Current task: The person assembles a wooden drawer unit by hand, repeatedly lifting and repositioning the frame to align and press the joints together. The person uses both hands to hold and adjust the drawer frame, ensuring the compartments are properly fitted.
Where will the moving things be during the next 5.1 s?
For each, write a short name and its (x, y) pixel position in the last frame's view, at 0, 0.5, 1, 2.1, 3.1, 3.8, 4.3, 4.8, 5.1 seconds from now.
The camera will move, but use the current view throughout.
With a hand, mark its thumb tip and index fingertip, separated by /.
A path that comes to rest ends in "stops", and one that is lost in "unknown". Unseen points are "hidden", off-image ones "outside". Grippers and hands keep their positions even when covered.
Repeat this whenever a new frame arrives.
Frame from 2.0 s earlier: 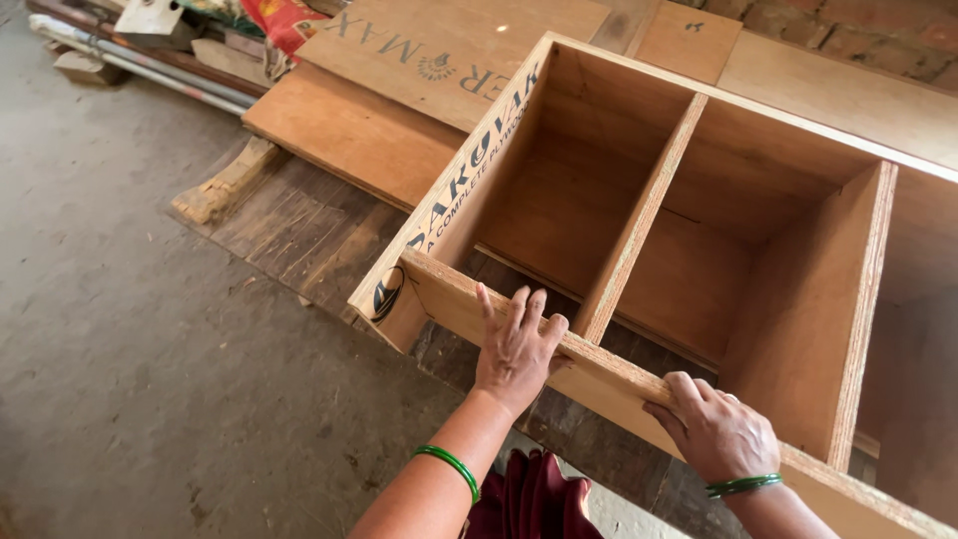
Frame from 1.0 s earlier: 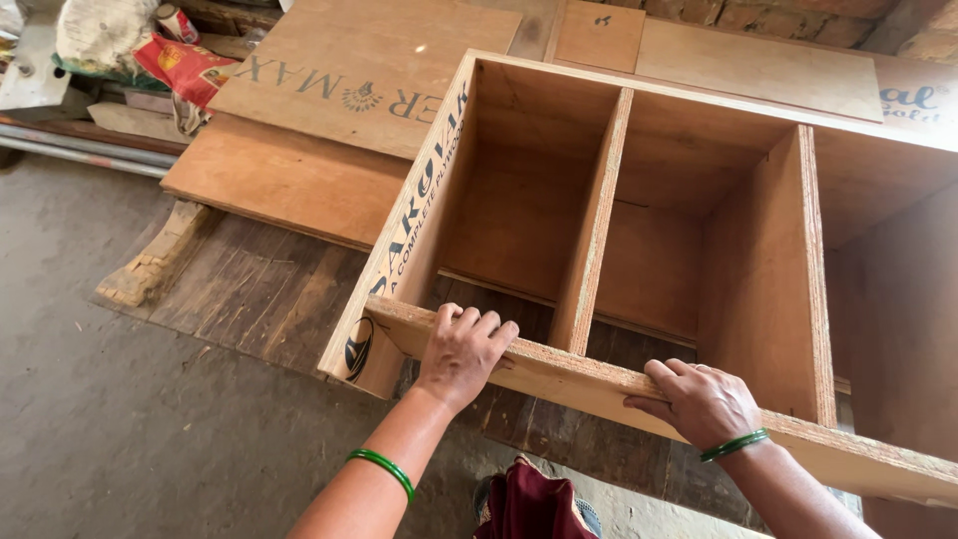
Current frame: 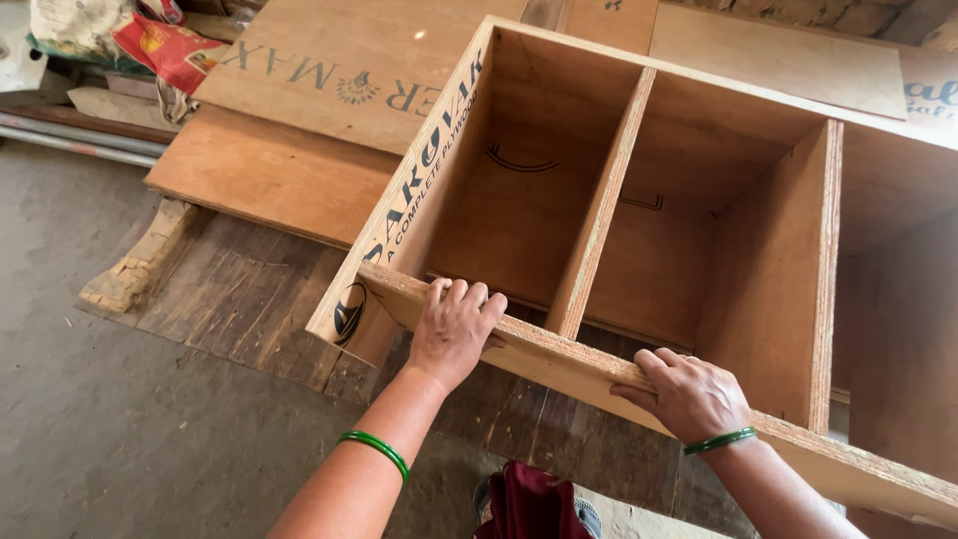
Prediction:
plywood drawer unit frame with three compartments: (674, 262) (673, 261) (710, 279) (697, 293) (750, 335) (752, 293) (755, 288) (750, 294) (744, 278)
left hand: (482, 311)/(495, 301) (541, 348)/(570, 296) (711, 407)/(754, 347) (708, 388)/(712, 383) (750, 435)/(748, 383) (864, 441)/(865, 425) (865, 432)/(867, 419) (895, 462)/(864, 401) (893, 441)/(851, 381)
right hand: (615, 390)/(650, 374) (624, 386)/(652, 363) (762, 447)/(800, 367) (768, 450)/(808, 439) (819, 468)/(829, 399) (951, 364)/outside (957, 354)/outside (939, 348)/outside (915, 333)/outside

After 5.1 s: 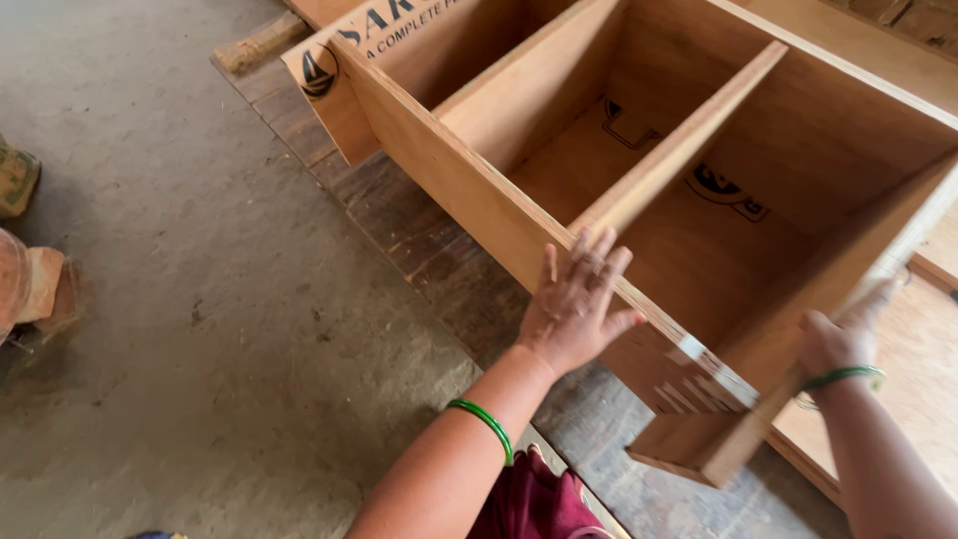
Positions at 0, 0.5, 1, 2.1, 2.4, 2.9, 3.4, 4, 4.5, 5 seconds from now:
plywood drawer unit frame with three compartments: (614, 165) (570, 139) (576, 114) (579, 122) (570, 128) (583, 155) (616, 155) (630, 167) (629, 183) (756, 201)
left hand: (643, 316)/(624, 244) (523, 284)/(538, 194) (523, 238)/(543, 200) (506, 228)/(505, 196) (509, 237)/(509, 188) (509, 229)/(509, 181) (768, 363)/(731, 294) (819, 399)/(753, 342) (814, 391)/(761, 340) (822, 356)/(799, 307)
right hand: (810, 321)/(895, 289) (698, 270)/(758, 227) (527, 258)/(549, 199) (517, 243)/(536, 227) (538, 253)/(571, 196) (673, 367)/(709, 319) (723, 370)/(723, 344) (790, 309)/(769, 297) (784, 299)/(761, 291) (796, 289)/(777, 280)

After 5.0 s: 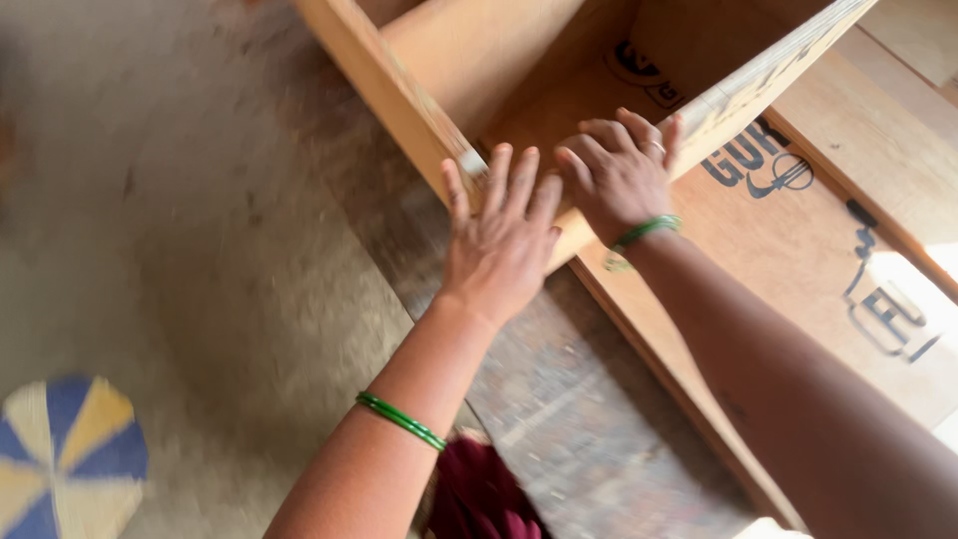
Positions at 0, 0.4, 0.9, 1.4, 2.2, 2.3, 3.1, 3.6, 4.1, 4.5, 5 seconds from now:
plywood drawer unit frame with three compartments: (516, 45) (548, 33) outside outside outside outside outside outside outside outside outside
left hand: (559, 230)/(550, 177) (514, 241)/(505, 200) (506, 242)/(494, 204) (493, 245)/(485, 209) (478, 242)/(466, 205) (478, 243)/(463, 205) (601, 179)/(560, 170) (596, 180)/(568, 171) (614, 179)/(579, 168) (637, 183)/(600, 152) (504, 236)/(451, 223)
right hand: (569, 162)/(565, 156) (518, 221)/(530, 170) (518, 234)/(520, 177) (513, 235)/(507, 184) (587, 176)/(581, 127) (589, 168)/(582, 124) (610, 166)/(610, 138) (615, 163)/(615, 137) (632, 161)/(628, 130) (643, 157)/(640, 130) (640, 152)/(638, 126)

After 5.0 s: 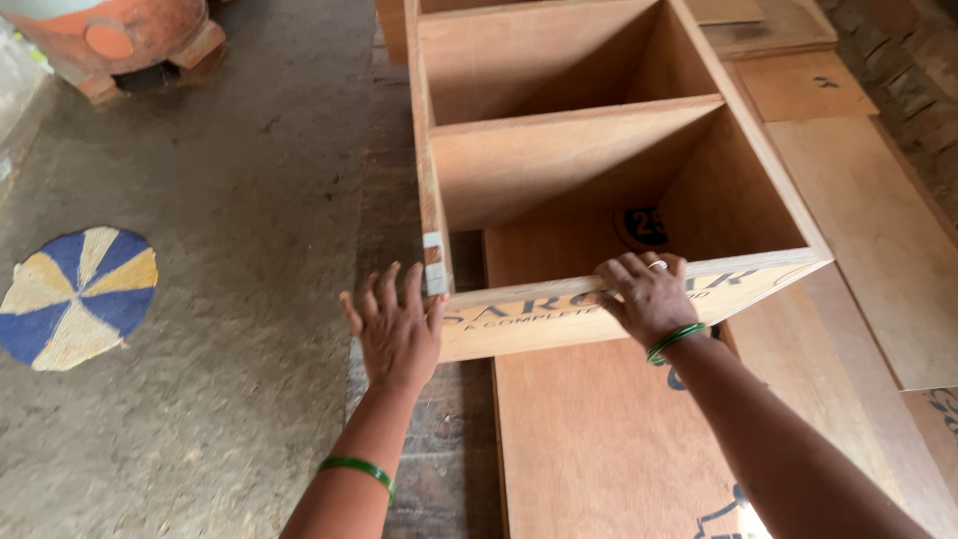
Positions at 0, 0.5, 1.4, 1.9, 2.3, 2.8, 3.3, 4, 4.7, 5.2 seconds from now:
plywood drawer unit frame with three compartments: (576, 112) (566, 120) (497, 107) (486, 90) (483, 91) (485, 90) (469, 88) (460, 79) (463, 81) (452, 72)
left hand: (443, 297)/(415, 267) (446, 281)/(427, 263) (486, 206)/(438, 186) (454, 213)/(421, 178) (452, 209)/(415, 173) (461, 209)/(424, 173) (453, 146)/(423, 135) (434, 146)/(414, 124) (441, 147)/(416, 127) (421, 54)/(402, 67)
right hand: (591, 297)/(603, 277) (479, 250)/(496, 241) (473, 255)/(480, 270) (448, 248)/(459, 274) (447, 244)/(457, 277) (459, 243)/(467, 274) (456, 251)/(468, 272) (423, 222)/(439, 254) (417, 225)/(468, 213) (405, 200)/(436, 190)

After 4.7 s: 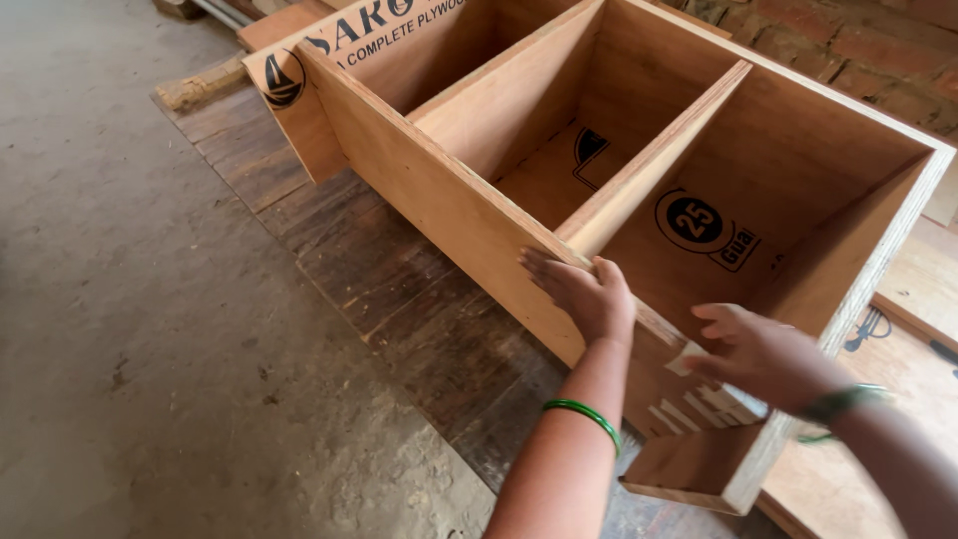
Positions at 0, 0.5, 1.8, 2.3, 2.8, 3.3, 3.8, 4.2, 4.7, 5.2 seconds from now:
plywood drawer unit frame with three compartments: (576, 172) (572, 168) (567, 139) (561, 142) (539, 116) (538, 110) (533, 108) (522, 107) (547, 110) (553, 116)
left hand: (595, 257)/(522, 252) (500, 167)/(437, 194) (453, 173)/(400, 160) (457, 173)/(402, 161) (406, 95)/(354, 105) (402, 129)/(357, 120) stops
right hand: (684, 361)/(699, 308) (627, 342)/(654, 307) (489, 229)/(489, 186) (479, 222)/(483, 183) (473, 216)/(488, 179) (456, 222)/(480, 158) (415, 162)/(413, 103) (415, 169)/(414, 117) stops

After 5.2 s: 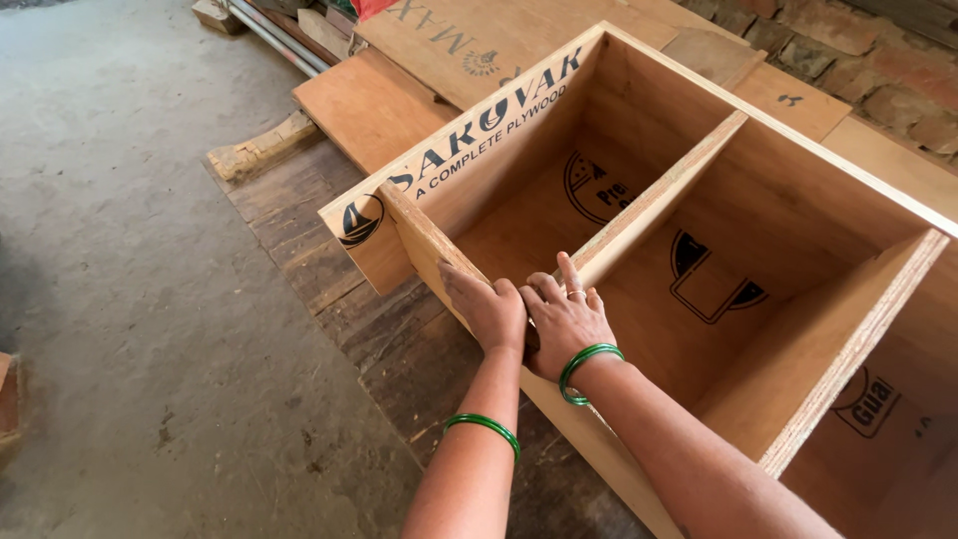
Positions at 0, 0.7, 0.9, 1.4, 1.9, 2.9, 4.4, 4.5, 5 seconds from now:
plywood drawer unit frame with three compartments: (689, 299) (690, 292) (686, 294) (691, 288) (676, 285) (683, 316) (683, 340) (684, 339) (739, 391)
left hand: (493, 280)/(438, 262) (495, 284)/(439, 265) (495, 285)/(439, 266) (495, 286)/(441, 270) (491, 269)/(437, 250) (485, 265)/(430, 235) (618, 316)/(601, 333) (623, 320)/(601, 334) outside
right hand: (527, 352)/(519, 287) (529, 352)/(521, 285) (528, 355)/(521, 288) (528, 353)/(528, 291) (508, 331)/(506, 265) (572, 416)/(589, 361) outside outside outside

